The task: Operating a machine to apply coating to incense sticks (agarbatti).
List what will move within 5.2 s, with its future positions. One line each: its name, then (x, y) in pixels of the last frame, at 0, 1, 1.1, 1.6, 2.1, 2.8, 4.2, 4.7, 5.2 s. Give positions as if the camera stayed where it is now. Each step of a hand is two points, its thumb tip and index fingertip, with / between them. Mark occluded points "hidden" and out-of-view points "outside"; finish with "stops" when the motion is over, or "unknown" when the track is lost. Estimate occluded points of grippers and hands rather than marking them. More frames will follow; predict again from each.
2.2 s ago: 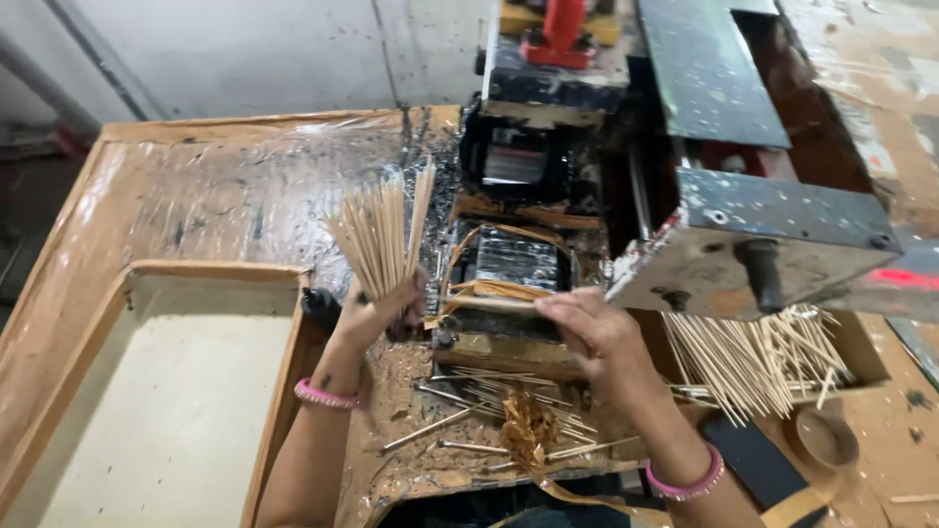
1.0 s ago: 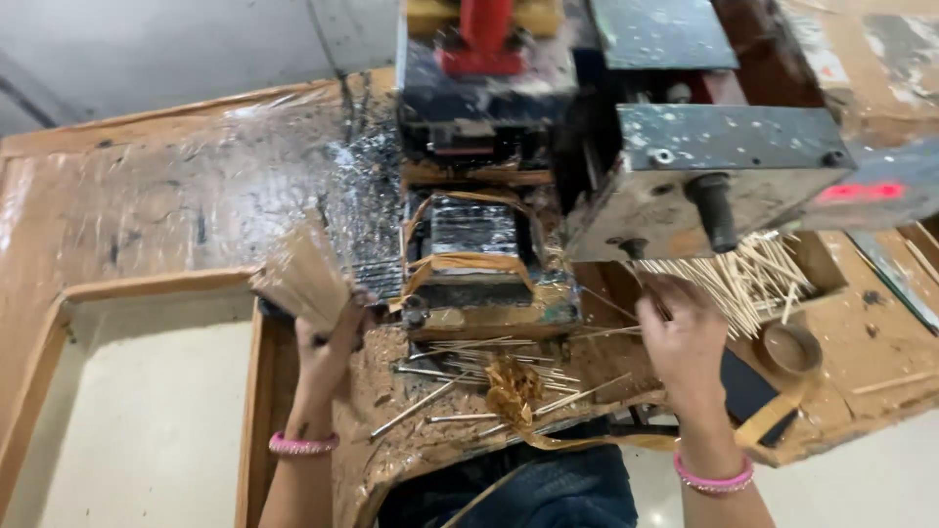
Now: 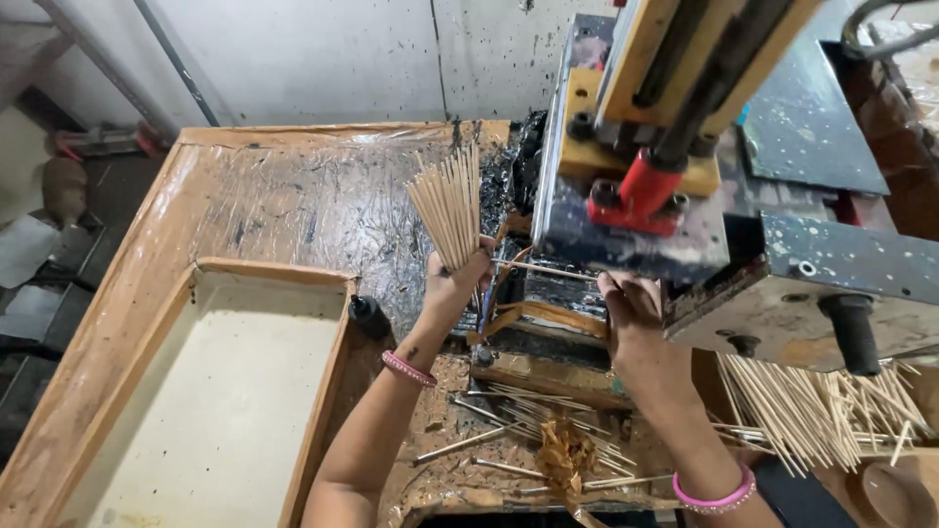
bundle of thin wooden sticks: (450, 213) (394, 360) (472, 377) (430, 207) (450, 213) (486, 361) hidden (539, 362) (449, 214)
single wooden stick: hidden hidden (543, 385) (530, 264) (507, 259) hidden hidden hidden hidden
single wooden stick: hidden hidden hidden hidden hidden hidden hidden (609, 394) (539, 274)
left hand: (484, 255)/(494, 247) (433, 376)/(439, 371) (495, 400)/(502, 402) (475, 247)/(481, 244) (482, 247)/(489, 245) (505, 397)/(513, 398) unknown
right hand: (612, 306)/(602, 282) (743, 412)/(768, 392) (646, 418)/(647, 388) (600, 289)/(577, 272) (625, 305)/(620, 272) (730, 422)/(741, 395) (645, 332)/(644, 316) (726, 430)/(730, 402) (595, 302)/(579, 283)

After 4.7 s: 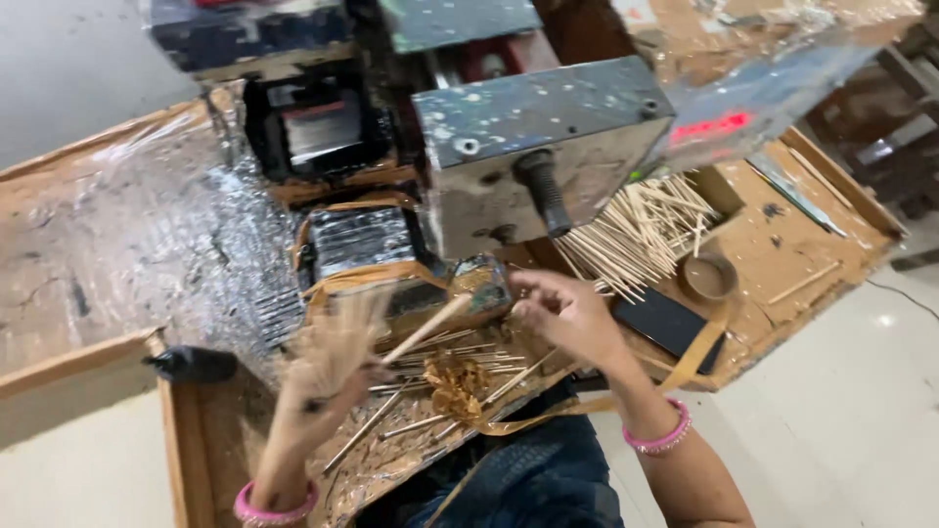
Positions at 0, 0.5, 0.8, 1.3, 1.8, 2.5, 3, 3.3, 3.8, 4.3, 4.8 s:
bundle of thin wooden sticks: (340, 340) (125, 245) (152, 225) (210, 325) (321, 387) (162, 230) (165, 232) (240, 391) (374, 358) (118, 240) (132, 227)
single wooden stick: (425, 329) (281, 255) (295, 233) (303, 261) hidden hidden hidden hidden hidden hidden hidden
single wooden stick: hidden hidden hidden hidden (385, 333) (305, 238) (312, 226) (372, 272) hidden hidden hidden
single wooden stick: hidden hidden hidden hidden hidden hidden hidden hidden (421, 324) (271, 252) (286, 239)
left hand: (362, 381)/(369, 375) (213, 265)/(225, 262) (225, 247)/(237, 231) (258, 321)/(269, 323) (339, 391)/(341, 381) (232, 247)/(242, 234) (233, 254)/(247, 249) (271, 380)/(265, 367) (360, 374)/(360, 361) (199, 257)/(206, 242) (211, 245)/(228, 236)
right hand: (527, 303)/(523, 275) (355, 253)/(327, 243) (372, 257)/(353, 216) (412, 247)/(393, 230) (504, 292)/(510, 285) (383, 249)/(355, 222) (391, 217)/(387, 215) (454, 265)/(436, 251) (450, 313)/(434, 294) (354, 255)/(326, 235) (375, 234)/(346, 215)

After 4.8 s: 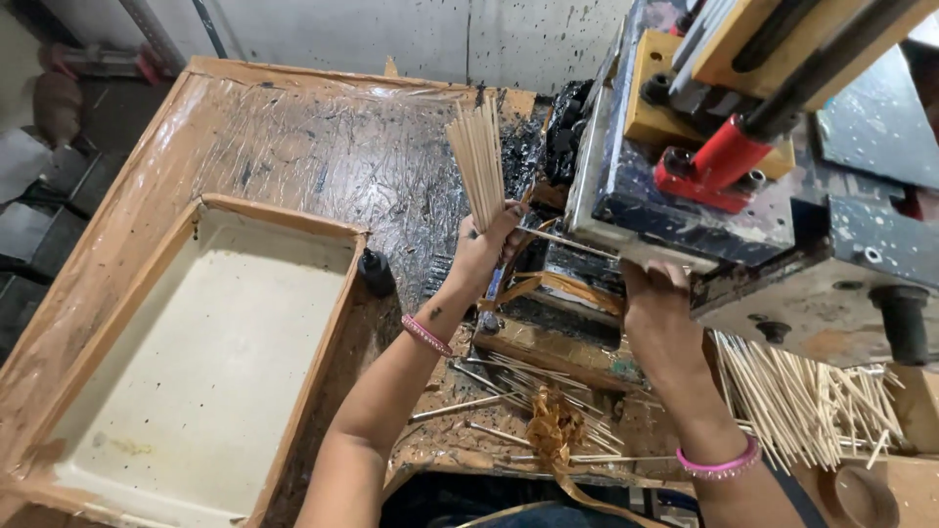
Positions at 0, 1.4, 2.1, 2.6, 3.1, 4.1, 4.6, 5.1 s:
bundle of thin wooden sticks: (478, 169) (472, 166) (459, 213) (544, 322) (487, 166) (428, 254) (526, 290) (484, 170)
single wooden stick: hidden (568, 237) (578, 270) hidden hidden hidden hidden hidden
single wooden stick: hidden hidden hidden (609, 355) (567, 239) hidden hidden hidden
single wooden stick: hidden hidden hidden hidden hidden hidden (605, 345) (578, 236)
left hand: (515, 213)/(525, 214) (513, 207)/(522, 201) (495, 246)/(504, 240) (537, 352)/(548, 349) (512, 209)/(518, 214) (467, 291)/(475, 286) (532, 330)/(540, 328) (521, 208)/(530, 207)
right hand: (640, 286)/(627, 257) (630, 284)/(622, 249) (651, 312)/(652, 292) (685, 393)/(686, 366) (626, 279)/(611, 250) (740, 372)/(743, 350) (659, 363)/(649, 352) (641, 284)/(637, 247)

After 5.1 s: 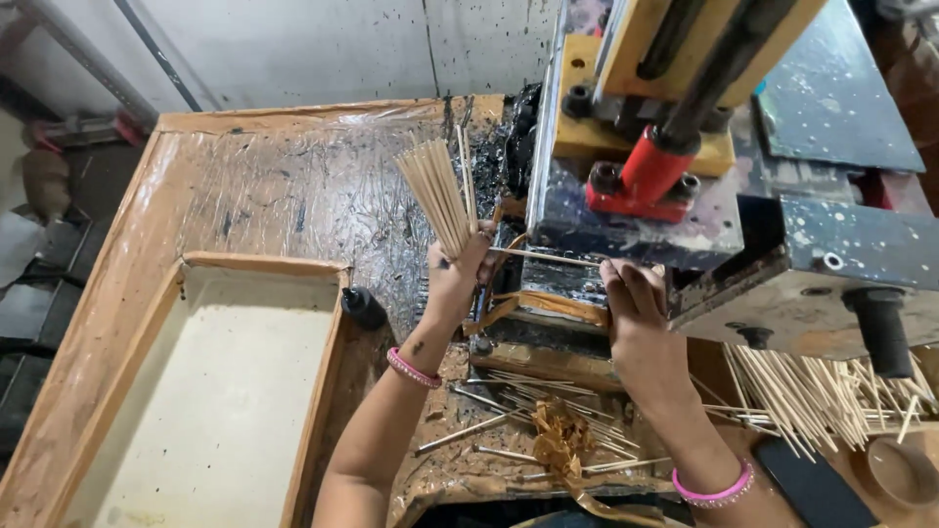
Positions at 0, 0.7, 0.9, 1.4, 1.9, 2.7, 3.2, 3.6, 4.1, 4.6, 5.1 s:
bundle of thin wooden sticks: (440, 201) (406, 282) (415, 305) (433, 243) (441, 200) (444, 326) (436, 198) (454, 197) (437, 222) (398, 342) (499, 351)
single wooden stick: hidden hidden hidden (535, 315) (545, 257) hidden hidden hidden hidden hidden hidden
single wooden stick: hidden hidden hidden hidden hidden hidden (538, 261) (550, 256) (549, 232) hidden hidden
left hand: (485, 235)/(494, 231) (448, 308)/(455, 303) (456, 337)/(464, 336) (472, 288)/(478, 290) (484, 234)/(494, 229) (483, 346)/(490, 343) (479, 243)/(486, 243) (491, 234)/(503, 227) (472, 253)/(480, 261) (437, 366)/(443, 362) (495, 377)/(505, 368)
right hand: (619, 301)/(607, 264) (722, 346)/(717, 334) (818, 393)/(827, 377) (598, 342)/(582, 320) (614, 300)/(602, 272) (782, 391)/(794, 378) (619, 305)/(590, 277) (617, 297)/(609, 266) (625, 281)/(610, 250) (787, 404)/(802, 383) (585, 348)/(576, 349)

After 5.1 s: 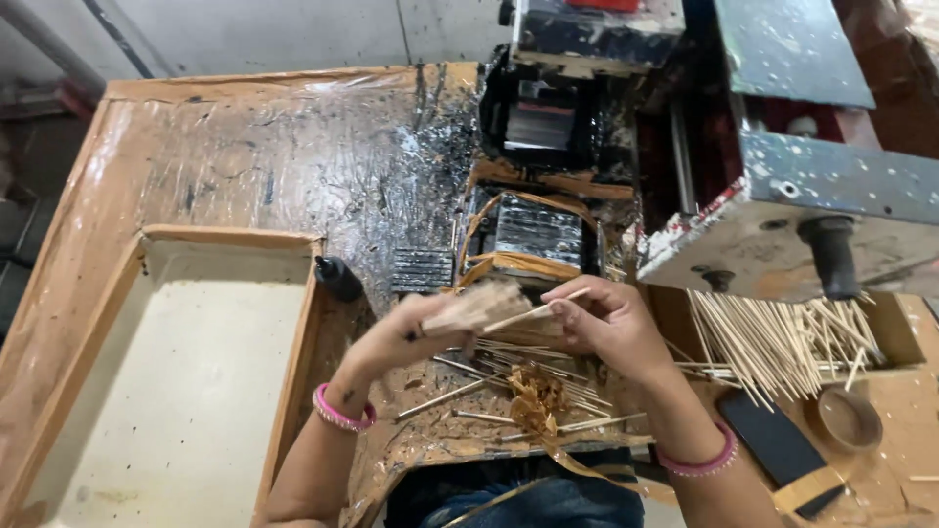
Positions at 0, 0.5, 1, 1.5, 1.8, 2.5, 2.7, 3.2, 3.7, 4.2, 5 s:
bundle of thin wooden sticks: (469, 311) (431, 136) (361, 217) (541, 339) (394, 181) (427, 142) (417, 225) (459, 352) (443, 216) (430, 133) (372, 297)
single wooden stick: (531, 312) (487, 204) (544, 266) hidden hidden hidden hidden hidden hidden hidden hidden
single wooden stick: hidden hidden hidden hidden hidden hidden hidden hidden (507, 248) (550, 292) (613, 357)
left hand: (466, 337)/(476, 327) (459, 179)/(465, 173) (407, 230)/(413, 221) (520, 354)/(527, 351) (432, 227)/(430, 245) (462, 186)/(458, 206) (436, 252)/(441, 260) (460, 353)/(469, 348) (456, 266)/(463, 272) (467, 171)/(470, 165) (419, 315)/(424, 317)
right hand: (555, 305)/(547, 306) (594, 255)/(578, 226) (622, 289)/(617, 271) (624, 337)/(609, 319) (557, 267)/(546, 253) (602, 235)/(583, 198) (588, 252)/(596, 223) (637, 346)/(642, 318) (559, 250)/(548, 241) (586, 256)/(579, 233) (683, 374)/(686, 346)

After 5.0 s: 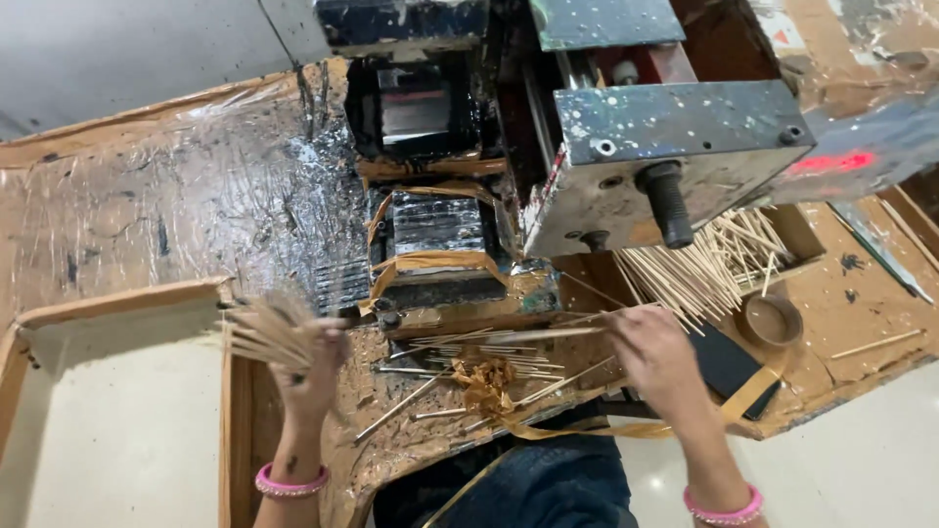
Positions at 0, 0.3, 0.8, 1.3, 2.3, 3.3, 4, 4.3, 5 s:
bundle of thin wooden sticks: (274, 334) (377, 299) (292, 161) (296, 202) (258, 196) (320, 318) (347, 270) (271, 163) (259, 188)
single wooden stick: hidden (452, 314) (392, 203) (407, 197) hidden hidden hidden hidden hidden
single wooden stick: hidden hidden hidden hidden (386, 227) (411, 245) hidden hidden hidden
single wooden stick: hidden hidden hidden hidden hidden hidden (439, 291) (383, 200) (371, 212)
left hand: (334, 339)/(340, 340) (388, 342)/(393, 339) (346, 202)/(345, 217) (337, 228)/(349, 236) (325, 228)/(331, 251) (337, 309)/(343, 298) (380, 300)/(389, 302) (324, 201)/(327, 221) (302, 219)/(323, 216)
right hand: (611, 333)/(607, 306) (498, 310)/(488, 300) (464, 232)/(452, 195) (477, 209)/(466, 188) (455, 242)/(431, 228) (507, 247)/(502, 232) (502, 282)/(491, 269) (453, 219)/(428, 194) (439, 214)/(432, 201)

